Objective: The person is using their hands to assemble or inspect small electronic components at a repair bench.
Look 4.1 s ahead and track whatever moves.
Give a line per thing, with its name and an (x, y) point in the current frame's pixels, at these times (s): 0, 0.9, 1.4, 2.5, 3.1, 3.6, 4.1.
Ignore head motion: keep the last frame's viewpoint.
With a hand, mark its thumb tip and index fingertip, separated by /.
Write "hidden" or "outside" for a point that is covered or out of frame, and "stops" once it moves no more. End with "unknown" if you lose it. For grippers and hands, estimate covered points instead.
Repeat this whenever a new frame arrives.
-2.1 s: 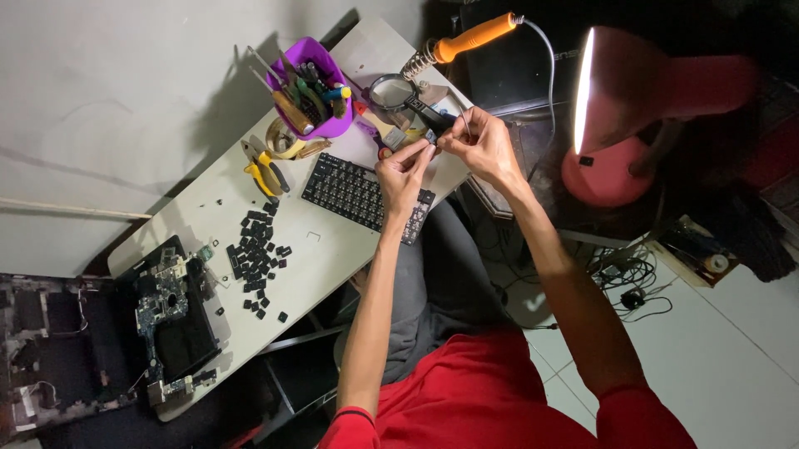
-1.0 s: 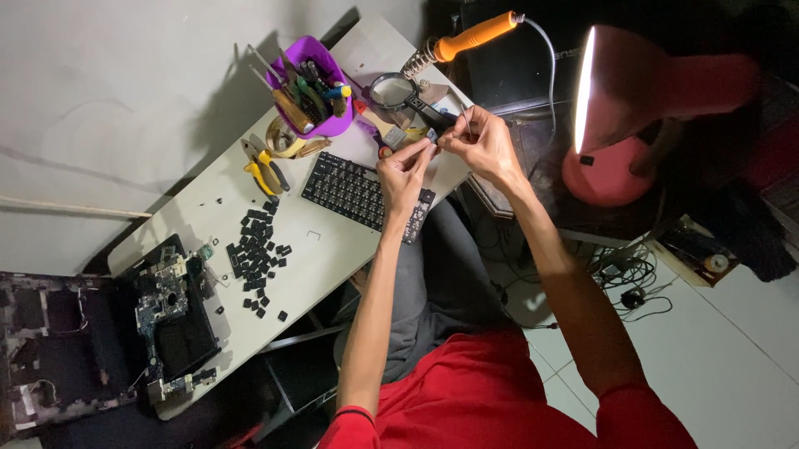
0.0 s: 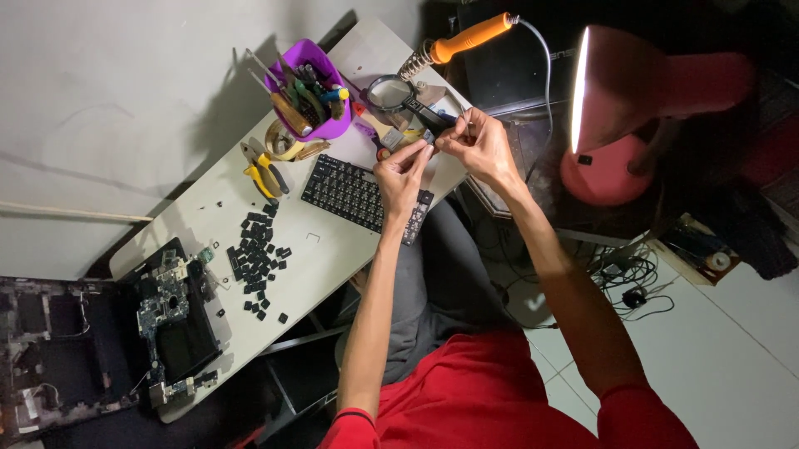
left hand: (431, 149)/(428, 139) (434, 149)/(430, 140) (435, 148)/(432, 141) (430, 149)/(426, 143) (374, 176)/(380, 169) unknown
right hand: (435, 146)/(450, 134) (433, 146)/(434, 137) (437, 146)/(435, 141) (428, 144)/(432, 140) (439, 139)/(439, 140) (435, 138)/(436, 137) (440, 144)/(442, 143)

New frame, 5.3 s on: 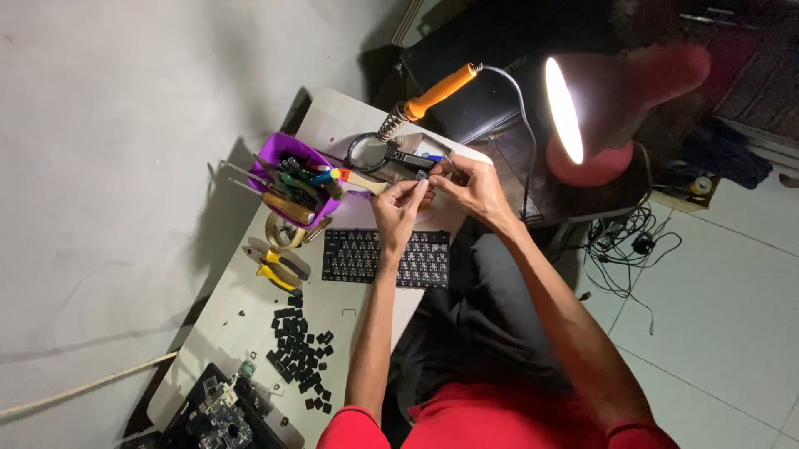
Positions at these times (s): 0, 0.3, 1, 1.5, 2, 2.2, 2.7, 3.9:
right hand: (429, 183)/(433, 176) (429, 180)/(431, 173) (454, 193)/(455, 188) (498, 275)/(507, 271) (502, 288)/(517, 282) (518, 295)/(531, 290) (505, 257)/(509, 260) (459, 362)/(472, 344)

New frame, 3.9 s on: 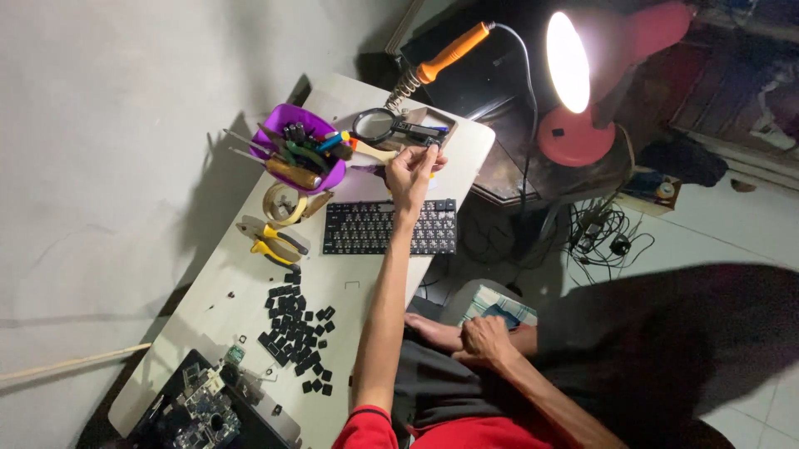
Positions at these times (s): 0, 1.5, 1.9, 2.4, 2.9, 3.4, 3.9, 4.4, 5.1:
right hand: (457, 355)/(469, 335) (443, 156)/(443, 150) (444, 157)/(442, 153) (444, 155)/(445, 153) (448, 157)/(448, 159) (445, 161)/(447, 162) (448, 159)/(447, 159) (443, 159)/(444, 153) (445, 157)/(445, 152)

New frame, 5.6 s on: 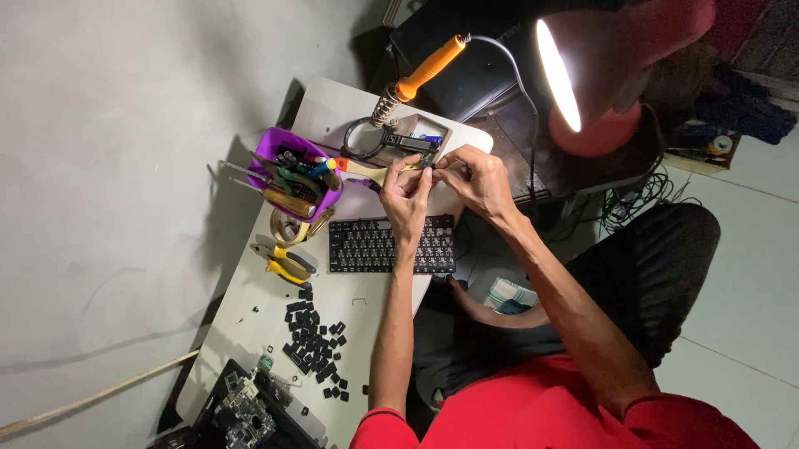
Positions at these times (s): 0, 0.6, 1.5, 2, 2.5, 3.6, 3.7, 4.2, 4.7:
left hand: (428, 170)/(419, 158) (427, 170)/(413, 152) (429, 167)/(426, 164) (430, 167)/(427, 163) stops

